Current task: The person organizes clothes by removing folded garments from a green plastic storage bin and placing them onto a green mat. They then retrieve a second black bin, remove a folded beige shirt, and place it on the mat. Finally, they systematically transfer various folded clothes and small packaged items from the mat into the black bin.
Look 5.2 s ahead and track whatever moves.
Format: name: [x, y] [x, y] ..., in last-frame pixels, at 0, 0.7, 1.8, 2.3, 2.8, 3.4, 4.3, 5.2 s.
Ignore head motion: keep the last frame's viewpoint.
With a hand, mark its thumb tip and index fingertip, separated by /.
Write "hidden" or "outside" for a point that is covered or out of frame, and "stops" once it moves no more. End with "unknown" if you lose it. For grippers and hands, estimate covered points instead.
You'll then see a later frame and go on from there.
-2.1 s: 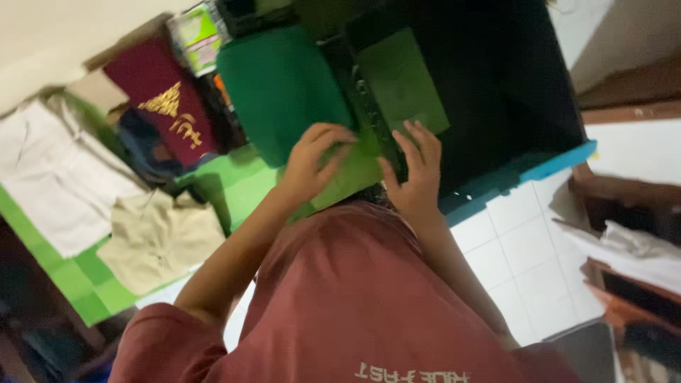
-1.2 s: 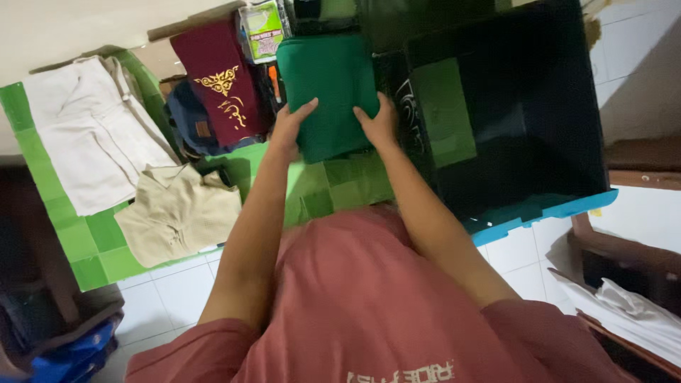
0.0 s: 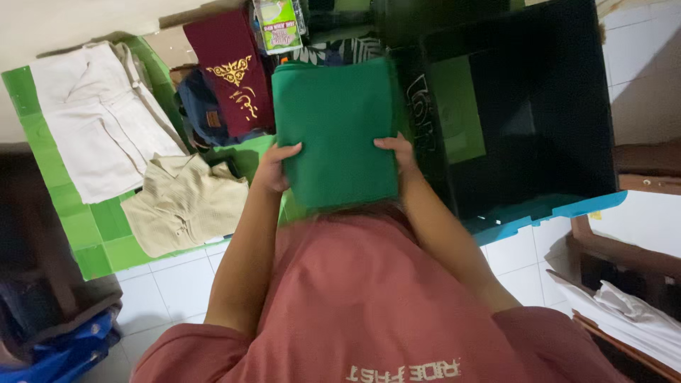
folded green cloth: [336, 134] [531, 110] [476, 100] [481, 105] [492, 100] [488, 93] [478, 96] [478, 96]
left hand: [298, 143]/[309, 129] [442, 150]/[437, 132] [450, 175]/[466, 155] [449, 177]/[467, 156] [449, 177]/[467, 155] [450, 175]/[467, 153] [438, 184]/[459, 159] [239, 68]/[202, 65]
right hand: [375, 140]/[361, 122] [540, 148]/[543, 136] [479, 113]/[487, 98] [475, 123]/[475, 118] [484, 117]/[473, 112] [466, 105]/[488, 83] [442, 108]/[453, 84] [360, 169]/[359, 142]

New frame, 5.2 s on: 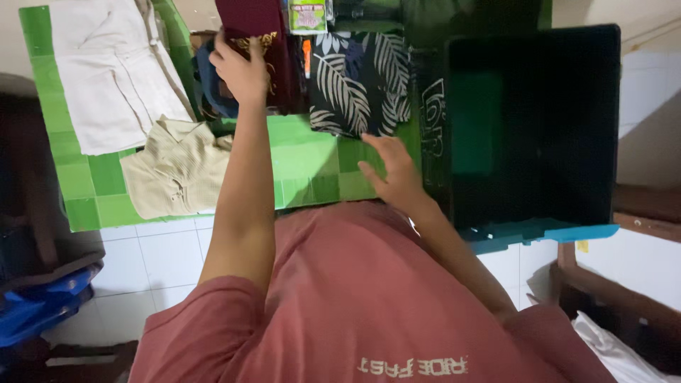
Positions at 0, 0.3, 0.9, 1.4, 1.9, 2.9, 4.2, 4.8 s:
maroon cloth with gold embroidery: [259, 45] [266, 57] [382, 104] [416, 130] [501, 134] [529, 91] [525, 112] [525, 112]
navy pouch with orange zipper pull: [211, 83] [211, 83] [211, 83] [211, 83] [211, 83] [211, 83] [211, 83] [240, 71]
left hand: [256, 45]/[220, 36] [256, 44]/[251, 35] [371, 105]/[360, 79] [374, 124]/[398, 121] [455, 175]/[463, 129] [433, 192]/[467, 161] [401, 174]/[417, 147] [224, 95]/[198, 84]
right hand: [361, 164]/[365, 137] [354, 182]/[353, 158] [402, 118]/[409, 105] [431, 153]/[431, 155] [523, 159]/[543, 139] [517, 104]/[543, 85] [477, 119]/[477, 107] [325, 134]/[321, 125]

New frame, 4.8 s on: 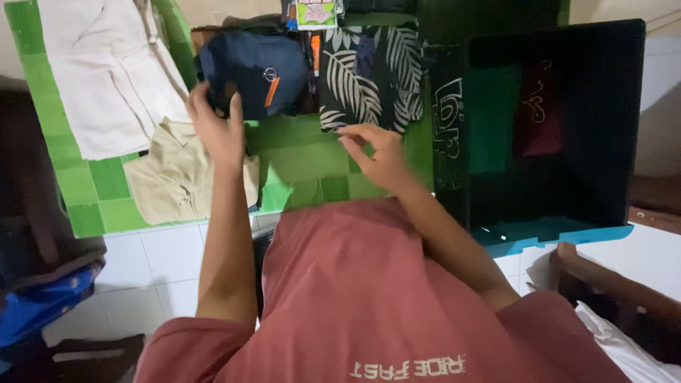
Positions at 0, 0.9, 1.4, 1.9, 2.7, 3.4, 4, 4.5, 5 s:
navy pouch with orange zipper pull: [253, 74] [241, 67] [430, 79] [602, 167] [521, 192] [505, 199] [507, 205] stops
folded brown patterned cloth: [202, 38] [202, 38] [202, 38] [202, 38] [202, 38] [202, 38] [202, 38] [245, 70] [245, 83]
left hand: [234, 98]/[207, 87] [202, 57]/[195, 44] [402, 40]/[403, 15] [572, 141]/[584, 114] [473, 184]/[471, 182] [501, 182]/[494, 180] [282, 127]/[270, 119] [255, 92]/[262, 90] [249, 98]/[241, 99]
right hand: [345, 142]/[340, 132] [364, 165]/[367, 140] [475, 123]/[563, 55] [633, 164]/[641, 163] [516, 184]/[511, 162] [497, 186]/[489, 171] [506, 180]/[510, 179] [306, 164]/[301, 124] [310, 135]/[302, 80]

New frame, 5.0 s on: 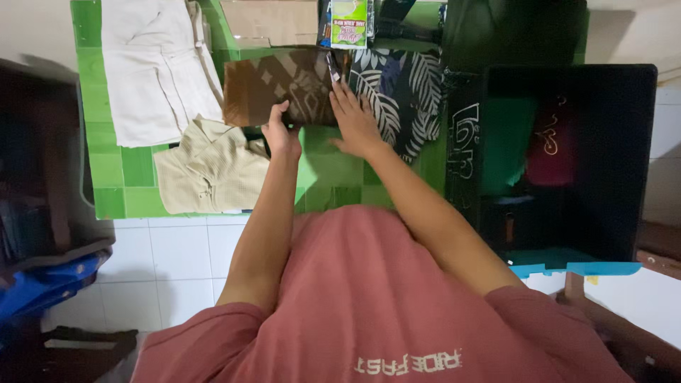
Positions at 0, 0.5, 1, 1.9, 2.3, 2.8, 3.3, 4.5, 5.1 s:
folded brown patterned cloth: [282, 89] [272, 98] [303, 110] [548, 174] [509, 142] [505, 136] [505, 159] stops
flat cardboard box: [271, 21] [271, 21] [271, 21] [271, 21] [271, 21] [271, 21] [271, 21] [262, 44] [536, 89]
left hand: [282, 104]/[274, 104] [265, 102]/[255, 101] [266, 143]/[275, 121] [492, 217]/[509, 183] [480, 208]/[501, 174] [477, 207]/[500, 175] [404, 156]/[411, 139] [213, 50]/[194, 28] [458, 67]/[463, 40]
right hand: [334, 144]/[333, 92] [340, 144]/[341, 101] [385, 116]/[353, 107] [573, 175]/[593, 164] [518, 145]/[511, 132] [501, 144]/[530, 114] [510, 119]/[513, 113] [313, 70]/[318, 26] [527, 159]/[589, 138]

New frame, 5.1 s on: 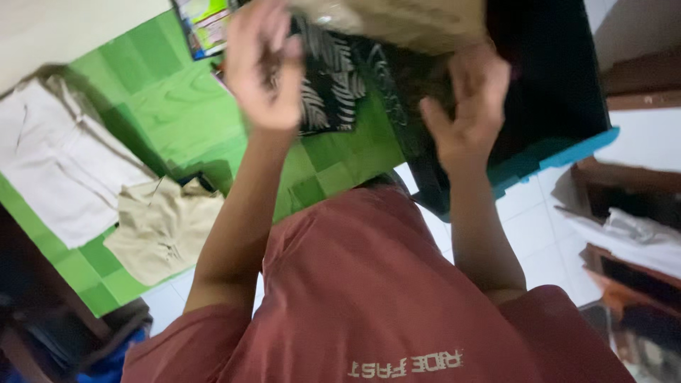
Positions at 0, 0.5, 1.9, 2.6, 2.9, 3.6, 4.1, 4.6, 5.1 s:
flat cardboard box: [394, 21] [520, 57] [498, 38] stops
thin dark pen: [236, 89] [236, 89] [236, 89] [222, 92] [213, 79] hidden hidden hidden hidden
left hand: [291, 43]/[276, 13] [489, 14]/[479, 25] [288, 192]/[278, 160] [279, 194]/[273, 166] [281, 192]/[274, 162] [335, 177]/[331, 150] [338, 178]/[330, 148] [339, 176]/[333, 162] [325, 189]/[321, 151]
right hand: [425, 98]/[472, 51] [547, 74]/[558, 69] [253, 113]/[243, 94] [239, 115]/[247, 98] [235, 109]/[242, 93] unknown

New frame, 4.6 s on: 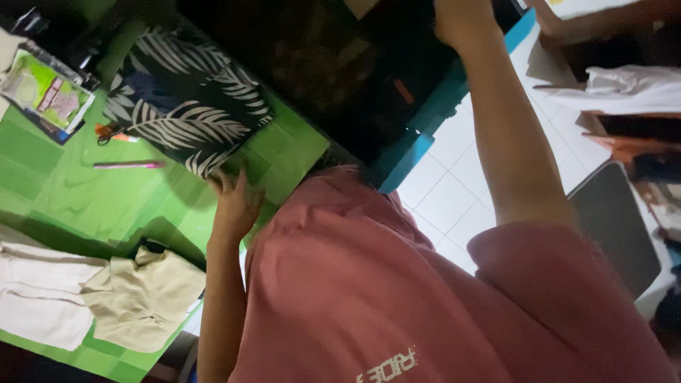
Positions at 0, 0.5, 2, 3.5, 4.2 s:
small orange and black scissors: [111, 134] [111, 134] [111, 134] [136, 183] [166, 171]
left hand: [264, 192]/[253, 179] [259, 207]/[234, 175] [276, 207]/[243, 167] [266, 208]/[228, 180] [228, 205]/[216, 192]
right hand: [432, 26]/[433, 16] [149, 189]/[146, 180] [446, 29]/[446, 23] [137, 185]/[132, 181] [169, 185]/[170, 172]

